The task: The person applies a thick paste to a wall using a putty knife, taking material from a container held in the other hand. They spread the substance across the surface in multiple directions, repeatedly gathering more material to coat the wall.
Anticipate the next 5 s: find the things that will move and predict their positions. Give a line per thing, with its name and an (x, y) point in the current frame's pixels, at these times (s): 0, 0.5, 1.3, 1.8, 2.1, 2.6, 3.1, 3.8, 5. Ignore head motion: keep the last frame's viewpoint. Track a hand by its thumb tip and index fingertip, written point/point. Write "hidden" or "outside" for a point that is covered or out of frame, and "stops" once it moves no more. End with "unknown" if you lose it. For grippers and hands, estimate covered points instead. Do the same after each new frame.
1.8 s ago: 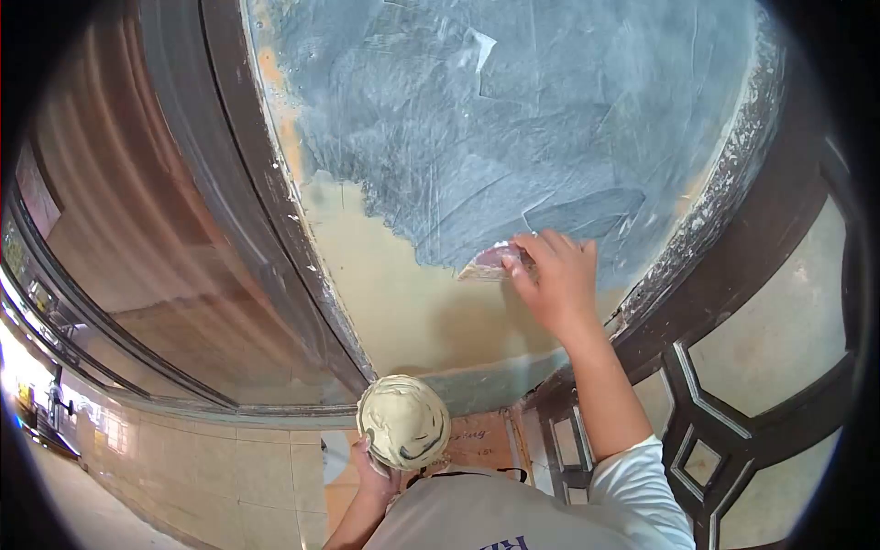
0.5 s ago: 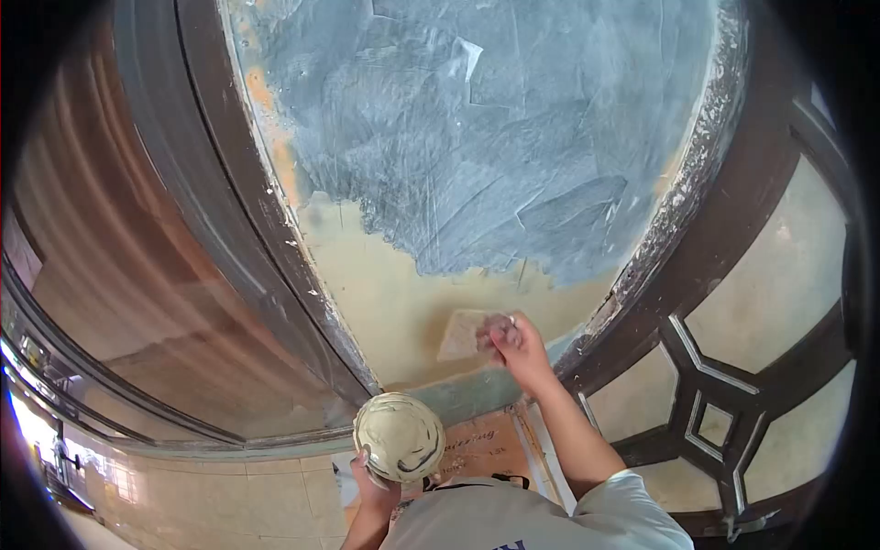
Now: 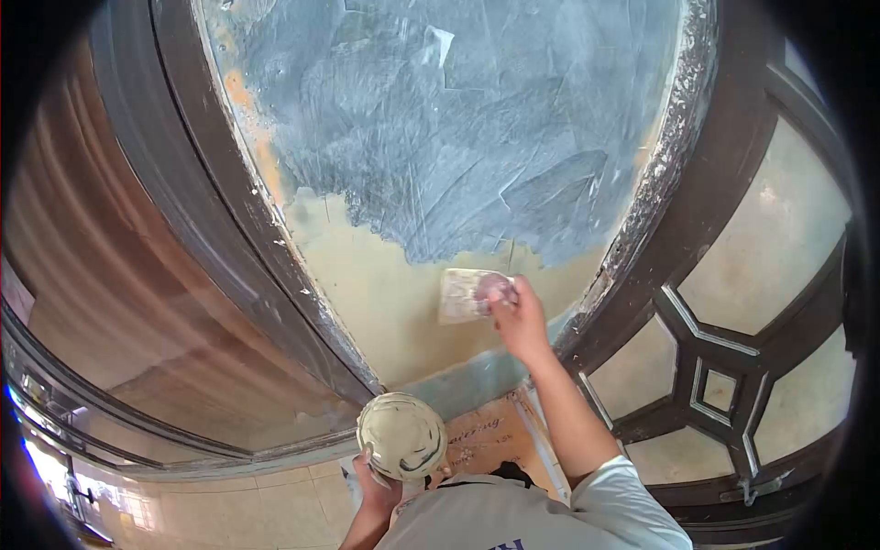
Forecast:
putty knife: (470, 294) (494, 273) (487, 277) (467, 292) (456, 344) (495, 294) (501, 281) (531, 295) (560, 294)
round container of cream paste: (401, 436) (396, 442) (398, 453) (387, 455) (393, 451) (409, 443) (425, 438) (462, 423) (513, 400)
left hand: (369, 449)/(388, 430) (384, 462)/(391, 438) (359, 464)/(383, 441) (352, 467)/(369, 448) (359, 465)/(375, 442) (374, 455)/(391, 432) (391, 453)/(403, 430) (432, 440)/(438, 418) (489, 414)/(490, 396)
right hand: (491, 295)/(496, 290) (520, 273)/(522, 268) (495, 288)/(492, 285) (476, 304)/(477, 302) (464, 350)/(464, 349) (504, 298)/(500, 303) (510, 289)/(505, 289) (542, 294)/(539, 298) (568, 292)/(565, 295)

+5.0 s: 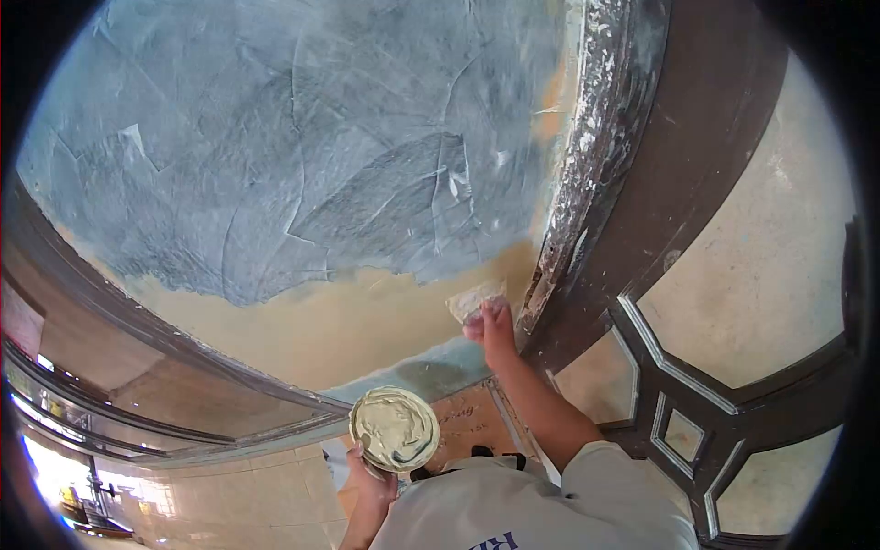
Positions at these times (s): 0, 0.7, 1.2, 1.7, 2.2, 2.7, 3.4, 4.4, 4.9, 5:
putty knife: (477, 304) (498, 323) (492, 311) (477, 305) (452, 303) (420, 307) (370, 317) (355, 320) (350, 334) (358, 343)
round container of cream paste: (393, 429) (411, 423) (405, 421) (399, 419) (376, 415) (358, 419) (332, 426) (310, 432) (303, 437) (303, 437)
left hand: (356, 444)/(375, 420) (376, 437)/(394, 415) unknown
right hand: (485, 302)/(486, 304) (504, 321)/(505, 326) (498, 314)/(499, 315) (483, 311)/(483, 312) (458, 309)/(461, 311) (426, 315)/(429, 315) (378, 331)/(384, 325) (362, 330)/(369, 324) (357, 341)/(365, 336) (361, 354)/(369, 350)

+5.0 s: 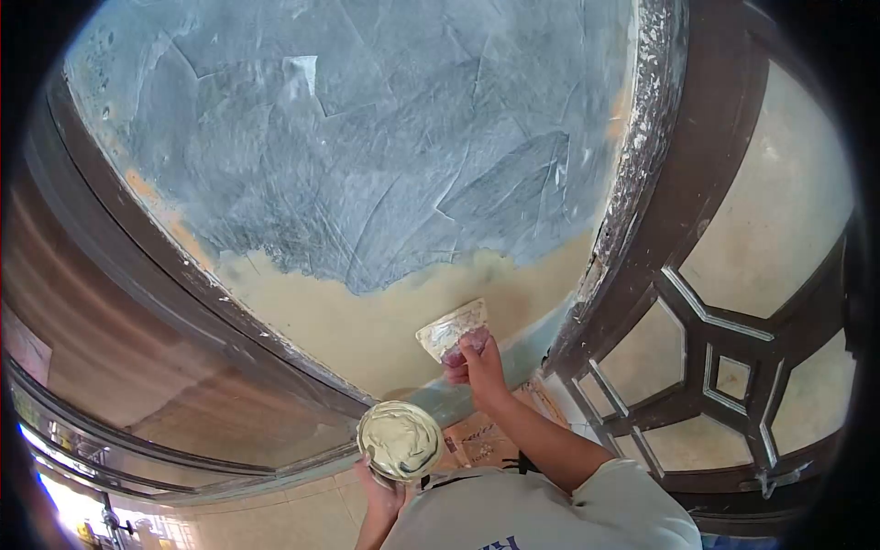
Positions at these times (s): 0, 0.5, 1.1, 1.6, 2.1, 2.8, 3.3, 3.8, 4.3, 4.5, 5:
putty knife: (455, 333) (449, 307) (445, 303) (460, 348) (483, 326) (490, 301) (489, 303) (482, 292) (482, 289) (479, 291) (469, 286)
round container of cream paste: (400, 440) (403, 444) (405, 447) (405, 451) (416, 449) (432, 445) (440, 441) (441, 439) (443, 438) (440, 436) (435, 433)
left hand: (363, 453)/(381, 431) (368, 457)/(385, 435) (370, 461)/(386, 439) (373, 467)/(388, 445) (382, 462)/(398, 439) (399, 459)/(417, 438) (407, 456)/(421, 434) (406, 457)/(417, 435) (410, 452)/(421, 429) (408, 451)/(419, 430) (401, 448)/(415, 427)
right hand: (462, 341)/(464, 339) (460, 318)/(460, 312) (453, 316)/(454, 312) (470, 351)/(472, 350) (493, 330)/(495, 327) (500, 305)/(499, 304) (500, 308)/(499, 311) (495, 299)/(492, 299) (496, 298)/(495, 295) (492, 298)/(491, 297) (486, 300)/(485, 296)

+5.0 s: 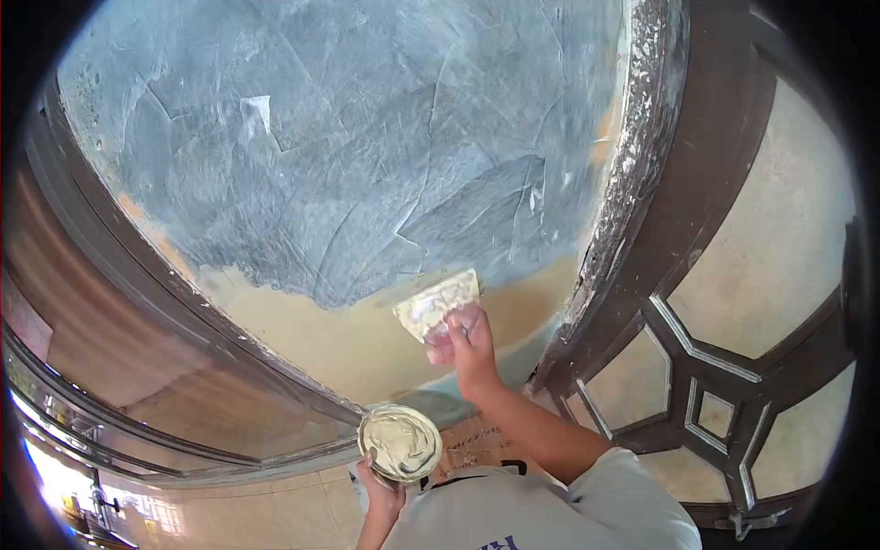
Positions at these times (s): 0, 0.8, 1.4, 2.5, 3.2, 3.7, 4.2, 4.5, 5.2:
putty knife: (440, 305) (436, 307) (430, 298) (451, 315) (440, 296) (442, 303) (456, 315) (462, 322) (454, 294)
left hand: (365, 453)/(383, 434) (363, 454)/(380, 433) (363, 459)/(382, 439) (380, 465)/(395, 444) stops
right hand: (454, 320)/(456, 316) (450, 318)/(451, 313) (449, 314)/(450, 309) (461, 325)/(460, 323) (453, 308)/(453, 307) (454, 313)/(454, 310) (463, 324)/(465, 321) (477, 332)/(478, 329) (466, 303)/(467, 304)

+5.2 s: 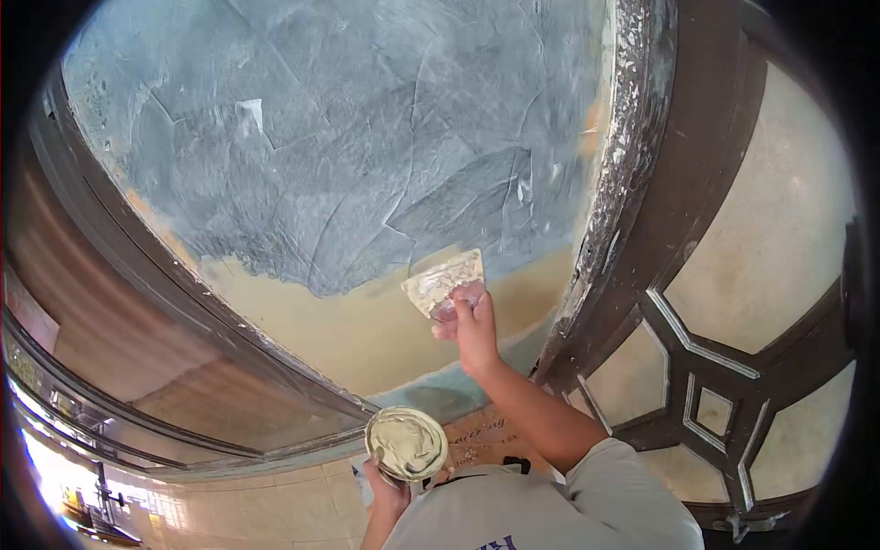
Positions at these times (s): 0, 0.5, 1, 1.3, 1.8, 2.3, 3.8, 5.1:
putty knife: (445, 285) (449, 300) (452, 353) (407, 334) (460, 367) (496, 362) (492, 298) (532, 304)
round container of cream paste: (406, 443) (411, 440) (400, 448) (391, 449) (396, 445) (407, 442) (371, 442) (444, 421)
left hand: (374, 455)/(391, 435) (377, 450)/(395, 433) (367, 458)/(384, 441) (358, 460)/(374, 443) (361, 453)/(380, 437) (373, 452)/(390, 435) (339, 452)/(356, 433) (410, 430)/(425, 415)
right hand: (458, 293)/(459, 294) (460, 311)/(463, 307) (458, 357)/(463, 354) (415, 343)/(419, 341) (465, 371)/(471, 371) (503, 364)/(507, 364) (501, 303)/(518, 294) (541, 303)/(543, 303)

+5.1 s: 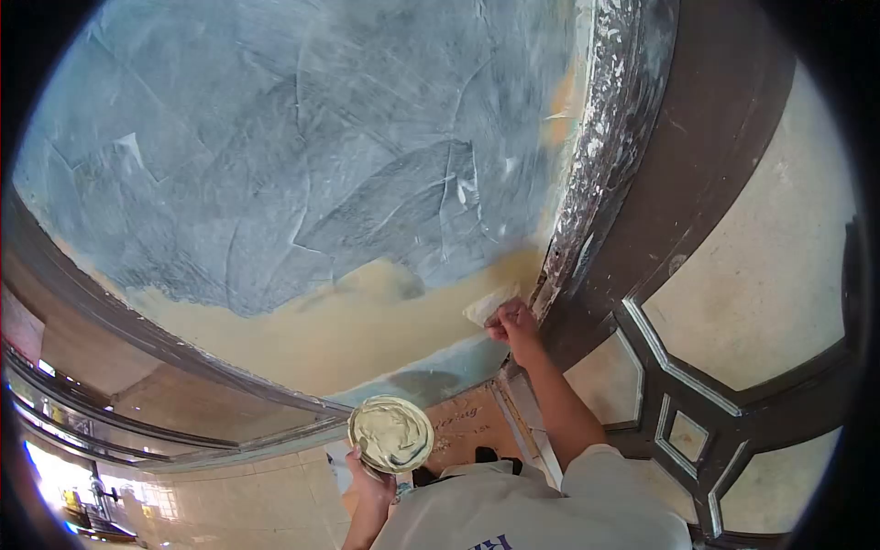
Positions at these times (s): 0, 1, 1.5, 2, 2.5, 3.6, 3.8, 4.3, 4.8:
putty knife: (492, 308) (492, 354) (457, 361) (386, 389) (291, 443) (441, 331) (430, 314) (438, 312) (402, 305)
round container of cream paste: (390, 434) (414, 425) (391, 412) (337, 413) (315, 420) (306, 442) (313, 442) (319, 438) (329, 437)
left hand: (354, 445)/(373, 426) (378, 441)/(393, 420) (353, 436)/(370, 408) (298, 446)/(315, 410) (290, 458)/(309, 422) (260, 454)/(285, 424) (269, 455)/(293, 425) (278, 453)/(300, 424) (287, 451)/(309, 422)
right hand: (501, 308)/(504, 307) (502, 357)/(506, 355) (481, 356)/(478, 346) (417, 393)/(405, 382) (320, 441)/(302, 436) (452, 337)/(456, 333) (442, 314)/(447, 313) (457, 310)/(468, 304) (422, 306)/(424, 292)

